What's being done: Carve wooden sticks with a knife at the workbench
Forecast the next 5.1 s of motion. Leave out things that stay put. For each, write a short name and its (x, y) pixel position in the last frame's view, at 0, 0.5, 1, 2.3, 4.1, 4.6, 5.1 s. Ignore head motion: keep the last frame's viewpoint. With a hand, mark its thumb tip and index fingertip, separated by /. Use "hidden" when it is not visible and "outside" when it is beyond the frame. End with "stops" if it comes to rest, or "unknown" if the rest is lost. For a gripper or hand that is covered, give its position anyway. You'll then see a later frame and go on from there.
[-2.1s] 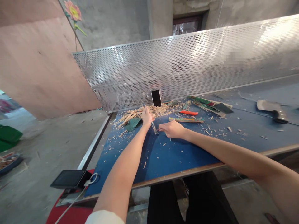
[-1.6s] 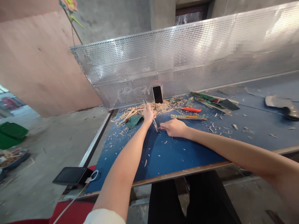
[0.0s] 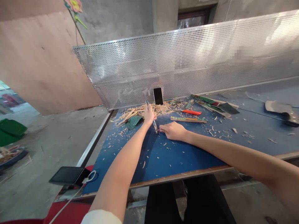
small purple carving knife: (159, 129) (161, 131) (159, 130) (159, 130) (159, 131) (159, 131) (165, 119)
right hand: (163, 130)/(163, 132) (163, 131)/(165, 133) (162, 130)/(163, 132) (161, 130)/(162, 132) (164, 132)/(163, 134) (163, 133)/(163, 134) (166, 119)/(165, 120)

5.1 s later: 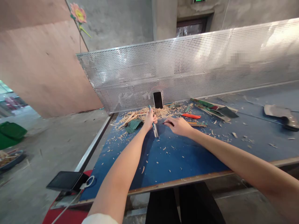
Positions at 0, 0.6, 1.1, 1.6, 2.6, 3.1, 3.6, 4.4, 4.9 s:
small purple carving knife: (165, 123) (162, 127) (158, 130) (157, 130) (156, 129) (157, 130) (159, 126) stops
right hand: (165, 123)/(165, 124) (163, 127)/(163, 127) (159, 130)/(158, 131) (159, 130)/(158, 132) (158, 130)/(158, 132) (160, 131)/(160, 133) (160, 127)/(158, 127) stops

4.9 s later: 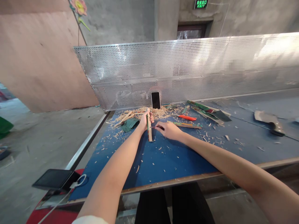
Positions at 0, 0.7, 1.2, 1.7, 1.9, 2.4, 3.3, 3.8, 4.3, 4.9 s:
narrow bamboo strip with green paint: (149, 127) (150, 127) (150, 127) (151, 127) (151, 127) (148, 127) (158, 112) (155, 115) stops
small purple carving knife: (155, 128) (156, 128) (156, 128) (156, 128) (156, 128) (154, 128) (174, 111) (173, 114) hidden hidden
bamboo strip with green and red paint: (201, 106) (201, 106) (201, 106) (201, 106) (201, 106) (201, 106) (201, 106) (201, 106) (201, 106) (189, 98)
left hand: (150, 110)/(151, 114) (149, 110)/(151, 114) (148, 111)/(150, 115) (152, 108)/(152, 114) (152, 108)/(151, 114) (145, 107)/(147, 114) (147, 109)/(148, 113) (145, 110)/(146, 113) stops
right hand: (156, 128)/(155, 128) (156, 128)/(155, 129) (156, 128)/(155, 129) (156, 129)/(155, 130) (156, 129)/(155, 130) (155, 131)/(155, 130) (171, 112)/(174, 113) (171, 115)/(173, 115) unknown

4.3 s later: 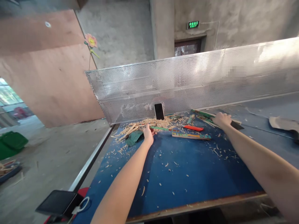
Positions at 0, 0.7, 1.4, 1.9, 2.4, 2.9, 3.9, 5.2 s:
narrow bamboo strip with green paint: (159, 129) (160, 128) (160, 128) (161, 128) (171, 129) (177, 137) stops
small purple carving knife: hidden hidden hidden hidden (212, 109) (202, 116) (180, 135) (180, 135)
wide pale bamboo piece: hidden hidden hidden (209, 105) (210, 99) (198, 107) (172, 126) (173, 127)
bamboo strip with green and red paint: (206, 114) (193, 108) (189, 119) stops
left hand: (148, 124)/(149, 126) (148, 122)/(150, 126) (149, 122)/(150, 125) (149, 122)/(150, 125) (160, 125)/(155, 125) (139, 126)/(139, 126) (171, 122)/(169, 125) (172, 125)/(173, 126)

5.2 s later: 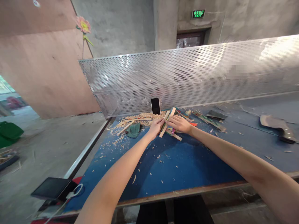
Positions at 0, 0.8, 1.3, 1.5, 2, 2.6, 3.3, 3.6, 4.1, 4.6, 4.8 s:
small purple carving knife: (174, 130) (174, 129) (171, 131) (174, 128) hidden hidden (187, 115) (186, 117) stops
wide pale bamboo piece: (167, 122) (168, 121) (166, 123) (165, 124) (155, 122) (156, 122) (161, 126) (161, 126) (161, 126) (164, 126) (163, 120)
short wooden stick: (165, 117) (132, 113) (133, 119) stops
thin bamboo stick: hidden hidden hidden hidden (189, 112) (186, 114) (183, 107) (180, 104) (179, 108) (187, 113) (187, 113)
left hand: (167, 120)/(167, 121) (134, 118)/(134, 113) unknown
right hand: (169, 125)/(166, 124) (171, 122)/(168, 123) (168, 126)/(168, 126) (171, 122)/(169, 121) (187, 113)/(192, 116) (184, 117)/(185, 117) (185, 114)/(183, 109) (183, 113)/(180, 105) (185, 116)/(181, 112) (184, 118)/(185, 119) (184, 118)/(185, 119)

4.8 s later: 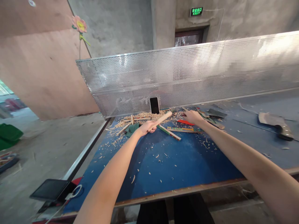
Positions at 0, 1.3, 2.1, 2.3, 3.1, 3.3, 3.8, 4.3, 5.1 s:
narrow bamboo strip with green paint: (168, 131) (170, 117) (172, 120) stops
small purple carving knife: (183, 115) (178, 118) (159, 119) (159, 122) (172, 110) (175, 107) (160, 123) (161, 121) (156, 127)
wide pale bamboo piece: (161, 119) (147, 117) (150, 129) (150, 129) (163, 135) (164, 135) (152, 130) stops
bamboo strip with orange and green print: (184, 130) (193, 128) stops
left hand: (159, 122)/(158, 126) (146, 119)/(150, 118) (157, 132)/(155, 132) (158, 132)/(156, 128) (168, 143)/(165, 142) (170, 142)/(167, 141) (158, 130)/(156, 134) (160, 131)/(156, 136) (157, 129)/(153, 133)
right hand: (182, 117)/(183, 118) (176, 119)/(179, 118) (160, 121)/(160, 123) (159, 124)/(160, 126) unknown

